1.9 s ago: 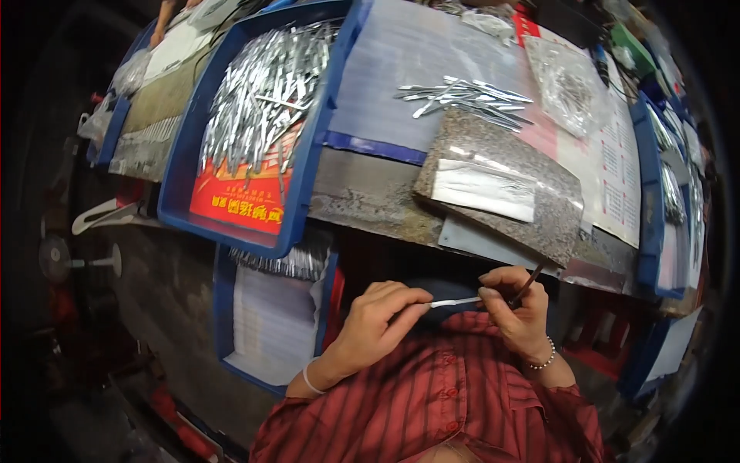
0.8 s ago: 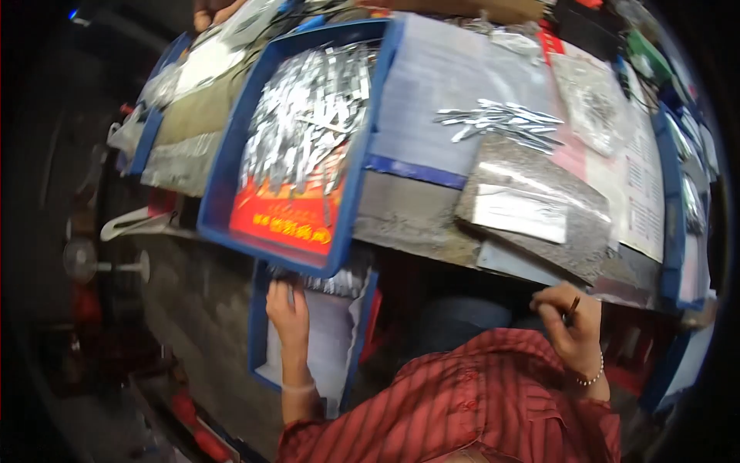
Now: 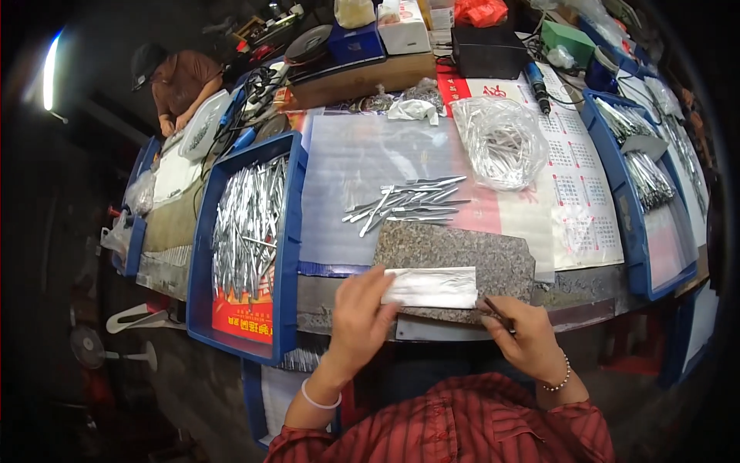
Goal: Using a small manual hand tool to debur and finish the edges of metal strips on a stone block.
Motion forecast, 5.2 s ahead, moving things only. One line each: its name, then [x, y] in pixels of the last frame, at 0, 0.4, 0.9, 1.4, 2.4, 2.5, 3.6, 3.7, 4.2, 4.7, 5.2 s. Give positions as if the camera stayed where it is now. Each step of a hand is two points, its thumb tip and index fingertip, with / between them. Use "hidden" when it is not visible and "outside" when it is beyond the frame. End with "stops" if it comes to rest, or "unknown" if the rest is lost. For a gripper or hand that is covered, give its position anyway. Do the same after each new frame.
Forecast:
flat shiny metal strip: hidden [371, 208] [380, 206] [458, 331] [417, 372] [416, 369] [448, 361] [448, 361] [444, 360] [435, 359] [430, 359]
thin dark hand tool: [498, 315] [493, 343] [469, 358] [526, 324] [478, 137] [480, 136] [519, 341] [519, 357] [501, 386] [478, 405] [458, 416]
left hand: [392, 298]/[390, 275] [358, 220]/[351, 219] [372, 224]/[361, 223] [425, 348]/[420, 341] [402, 377]/[406, 373] [402, 370]/[406, 366] [431, 351]/[444, 338] [423, 353]/[438, 340] [421, 348]/[440, 339] [416, 350]/[433, 342] [417, 352]/[429, 348]
right hand: [486, 323]/[484, 307] [480, 351]/[478, 340] [465, 370]/[464, 358] [484, 353]/[483, 327] [497, 151]/[496, 149] [500, 152]/[499, 151] [472, 366]/[469, 356] [473, 368]/[467, 360] [466, 368]/[461, 360] [454, 374]/[445, 361] [453, 379]/[439, 366]

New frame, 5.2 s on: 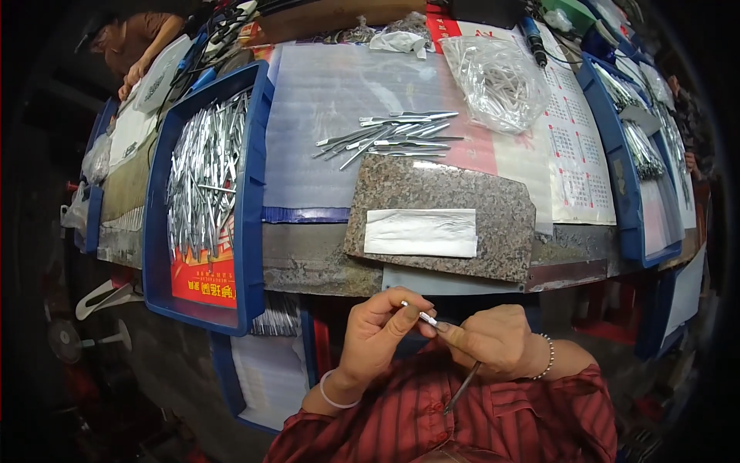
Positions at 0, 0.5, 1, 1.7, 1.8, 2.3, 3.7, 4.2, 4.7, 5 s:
flat shiny metal strip: [428, 318] [423, 250] [423, 250] [406, 249] [400, 249] [391, 252] [389, 261] [391, 312] [417, 296] [419, 242]
thin dark hand tool: [465, 384] [579, 300] [507, 260] [494, 258] [482, 271] [480, 309] hidden hidden hidden [642, 335]
small dark abrasive pad: hidden [514, 279] [450, 252] [422, 246] [411, 242] [383, 246] hidden hidden hidden [533, 312]
left hand: [415, 310]/[427, 305] [395, 251]/[398, 243] [395, 253]/[399, 244] [385, 251]/[387, 240] [378, 251]/[379, 241] [374, 253]/[377, 241] [350, 267]/[349, 264] [363, 320]/[357, 319] [377, 305]/[372, 302] [390, 250]/[390, 244]
right hand: [454, 341]/[441, 326] [520, 286]/[499, 253] [448, 259]/[456, 247] [419, 255]/[427, 240] [417, 267]/[423, 243] [381, 265]/[394, 247] unknown

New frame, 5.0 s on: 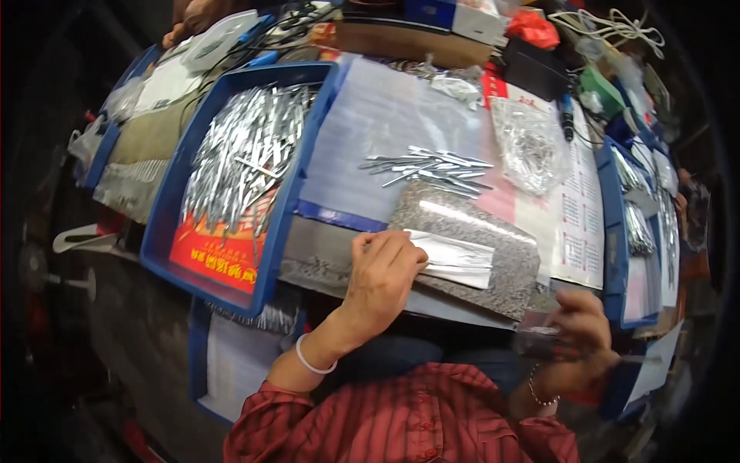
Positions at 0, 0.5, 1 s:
thin dark hand tool: [624, 359] [502, 292] [537, 276]
small dark abrasive pad: [538, 336] [441, 258] [459, 264]
right hand: [616, 360]/[560, 327] [453, 275]/[455, 257] [488, 263]/[475, 257]

